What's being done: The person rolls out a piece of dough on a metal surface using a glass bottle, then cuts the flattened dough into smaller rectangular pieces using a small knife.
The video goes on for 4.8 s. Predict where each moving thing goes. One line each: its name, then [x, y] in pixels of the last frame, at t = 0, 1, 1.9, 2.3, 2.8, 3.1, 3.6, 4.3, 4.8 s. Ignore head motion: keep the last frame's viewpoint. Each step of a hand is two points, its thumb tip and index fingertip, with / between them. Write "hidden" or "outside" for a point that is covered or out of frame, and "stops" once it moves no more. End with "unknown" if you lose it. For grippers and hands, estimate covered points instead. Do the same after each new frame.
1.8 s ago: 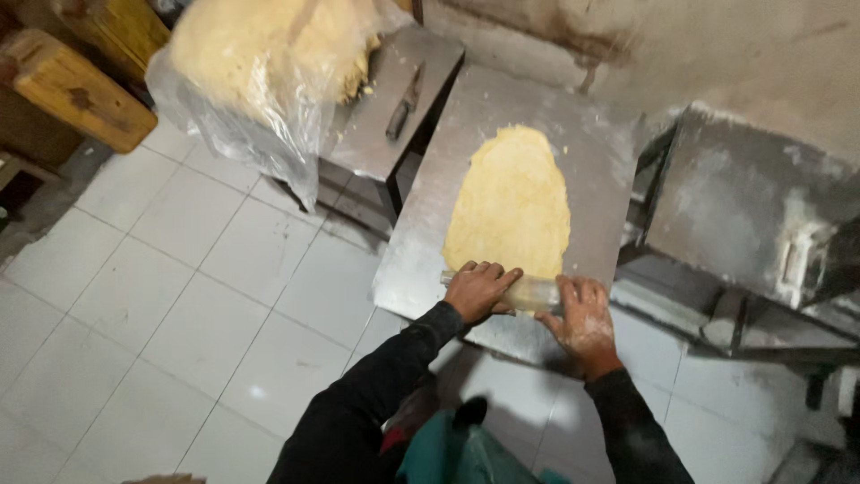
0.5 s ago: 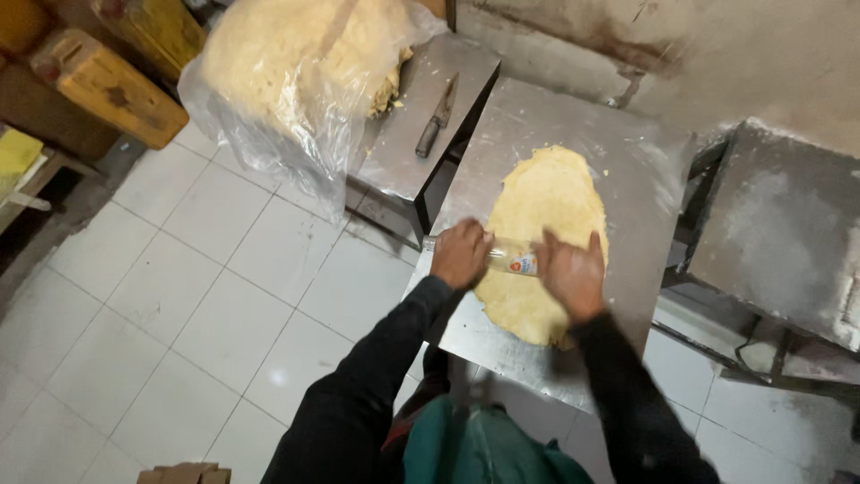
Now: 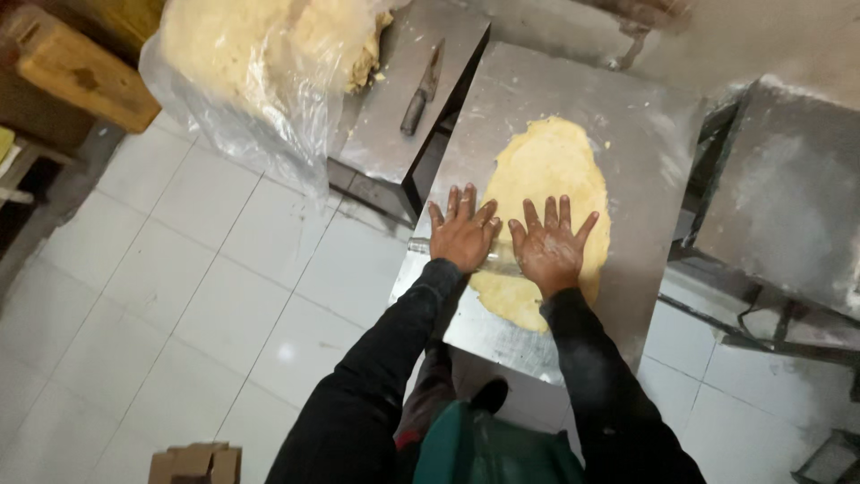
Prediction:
clear glass bottle: [494, 257] [503, 300] [547, 247] [543, 239] [556, 240] [563, 199] [549, 205] [545, 156] [553, 152]
left hand: [498, 217]/[492, 195] [485, 309]/[494, 269] [548, 217]/[535, 220] [537, 212]/[529, 212] [544, 256]/[540, 219] [562, 183]/[554, 179] [536, 205]/[533, 189] [527, 144]/[521, 143] [532, 101]/[522, 113]
right hand: [511, 224]/[527, 199] [533, 319]/[535, 285] [569, 213]/[582, 230] [571, 200]/[579, 221] [565, 246]/[596, 218] [584, 168]/[596, 184] [575, 189]/[588, 190] [566, 127]/[578, 138] [581, 83]/[589, 95]

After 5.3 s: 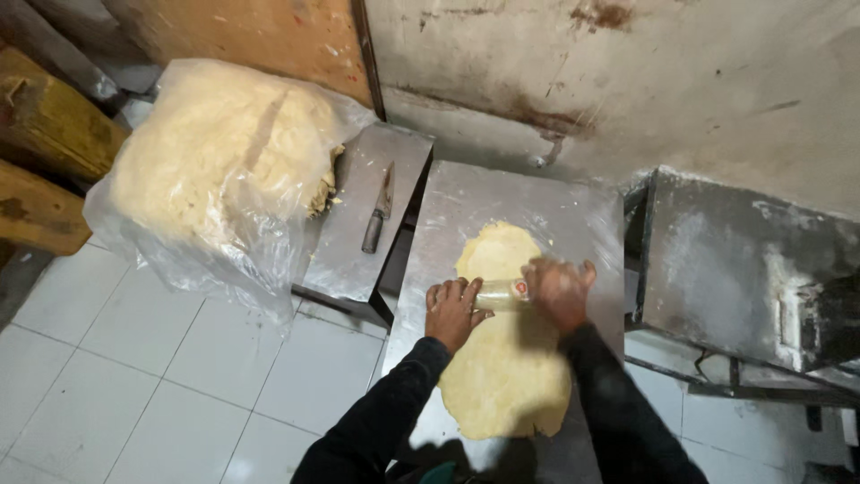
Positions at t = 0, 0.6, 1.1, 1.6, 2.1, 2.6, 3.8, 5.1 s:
clear glass bottle: [504, 292] [508, 302] [512, 310] [508, 282] [515, 250] [518, 245] [507, 260] [512, 364]
left hand: [491, 314]/[478, 280] [497, 323]/[486, 288] [498, 322]/[485, 289] [491, 273]/[484, 261] [515, 241]/[497, 248] [520, 252]/[500, 243] [497, 278]/[485, 248] [501, 351]/[490, 347]
right hand: [526, 275]/[536, 264] [516, 249]/[509, 241] [498, 245]/[502, 246] [522, 272]/[531, 266] [516, 212]/[527, 215] [529, 238]/[532, 235] [521, 244]/[533, 227] [526, 309]/[536, 288]

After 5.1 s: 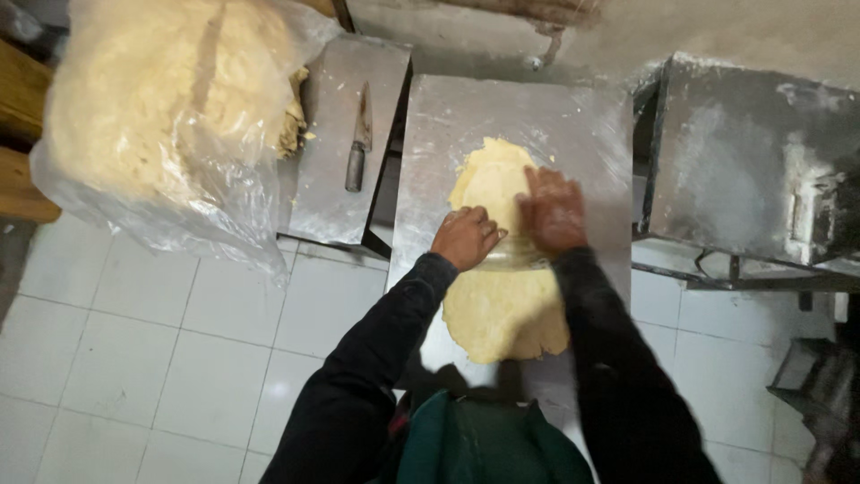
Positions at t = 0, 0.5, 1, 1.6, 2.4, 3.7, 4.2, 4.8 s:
clear glass bottle: [515, 254] [524, 296] [527, 321] [529, 317] [677, 323] [518, 313] [515, 283] [512, 290]
left hand: [503, 243]/[492, 241] [524, 306]/[510, 282] [530, 332]/[510, 302] [525, 339]/[521, 300] [562, 352]/[563, 337] [501, 298]/[492, 295] [494, 256]/[485, 262] [517, 303]/[497, 276]
right hand: [526, 197]/[535, 174] [537, 290]/[552, 259] [537, 289]/[543, 262] [551, 342]/[552, 303] [649, 362]/[667, 351] [528, 299]/[544, 298] [531, 254]/[547, 261] [520, 282]/[533, 273]

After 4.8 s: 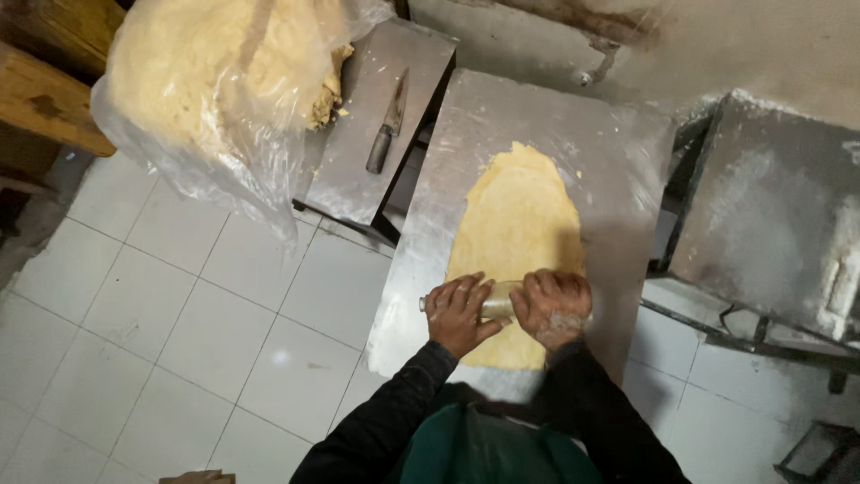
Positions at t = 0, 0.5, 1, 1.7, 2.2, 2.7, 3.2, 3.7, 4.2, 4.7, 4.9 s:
clear glass bottle: [503, 300] [510, 230] [501, 258] [503, 210] [503, 211] [513, 175] [511, 180] [512, 163] [516, 158] [524, 165] [530, 196]
left hand: [506, 314]/[489, 283] [511, 245]/[494, 219] [493, 273]/[486, 241] [483, 173]/[475, 180] [488, 208]/[483, 193] [492, 130]/[487, 139] [506, 157]/[501, 150] [520, 177]/[498, 143] [526, 140]/[503, 137] [519, 172]/[505, 147] [514, 178]/[506, 183]
right hand: [512, 293]/[526, 286] [533, 183]/[546, 197] [514, 255]/[528, 240] [521, 159]/[533, 174] [524, 197]/[538, 193] [541, 129]/[548, 141] [524, 162]/[527, 160] [532, 135]/[537, 134] [545, 129]/[548, 130] [559, 149]/[571, 130] [555, 130]/[568, 134]

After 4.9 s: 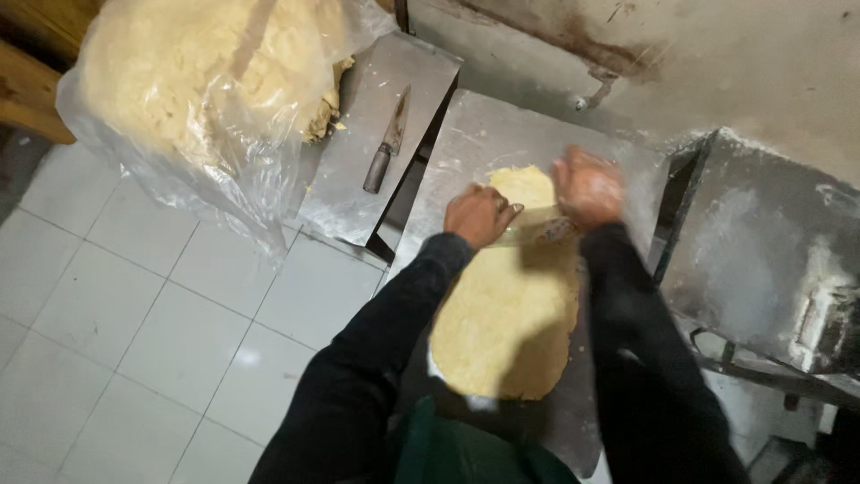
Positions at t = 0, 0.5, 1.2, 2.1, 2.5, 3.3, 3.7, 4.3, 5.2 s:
clear glass bottle: [528, 230] [529, 270] [523, 323] [531, 374] [532, 364] [534, 374] [528, 403] [490, 376] [487, 342]
left hand: [514, 212]/[504, 215] [523, 269]/[514, 252] [515, 317]/[500, 306] [508, 393]/[506, 353] [520, 380]/[513, 346] [514, 366]/[503, 357] [508, 416]/[503, 381] [475, 390]/[468, 355] [464, 336]/[458, 321]
right hand: [557, 168]/[568, 171] [546, 263]/[566, 241] [543, 300]/[553, 277] [545, 405]/[551, 359] [534, 390]/[551, 350] [565, 339]/[578, 336] [533, 420]/[564, 390] [501, 396]/[522, 372] [513, 340]/[525, 325]

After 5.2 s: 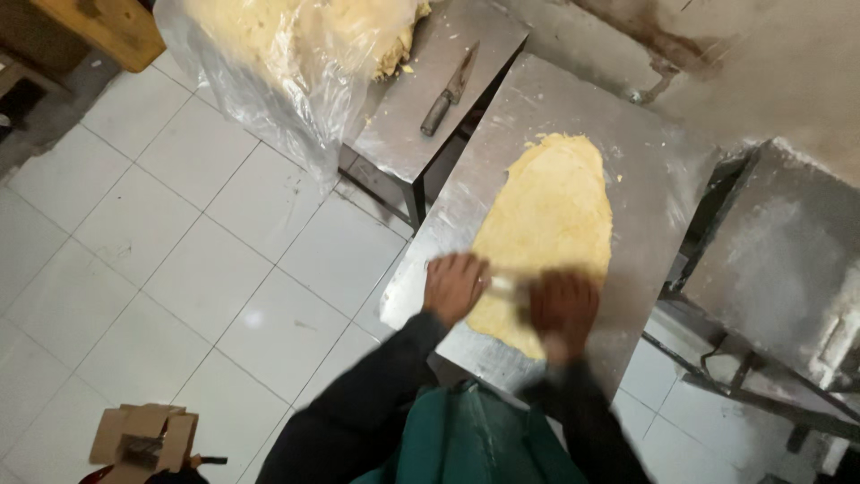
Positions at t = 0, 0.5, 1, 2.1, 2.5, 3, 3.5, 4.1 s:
clear glass bottle: [508, 285] [508, 243] [521, 206] [529, 170] [523, 234] [532, 187] [551, 143] [549, 159]
left hand: [486, 278]/[482, 264] [495, 220]/[489, 220] [503, 161]/[495, 170] [512, 116]/[501, 129] [494, 250]/[498, 213] [524, 154]/[516, 154] [557, 107]/[550, 113] [547, 143]/[544, 130]
right hand: [534, 284]/[548, 272] [527, 233]/[539, 237] [550, 165]/[557, 183] [561, 114]/[565, 130] [519, 254]/[553, 228] [554, 165]/[572, 162] [579, 100]/[583, 109] [549, 170]/[571, 152]

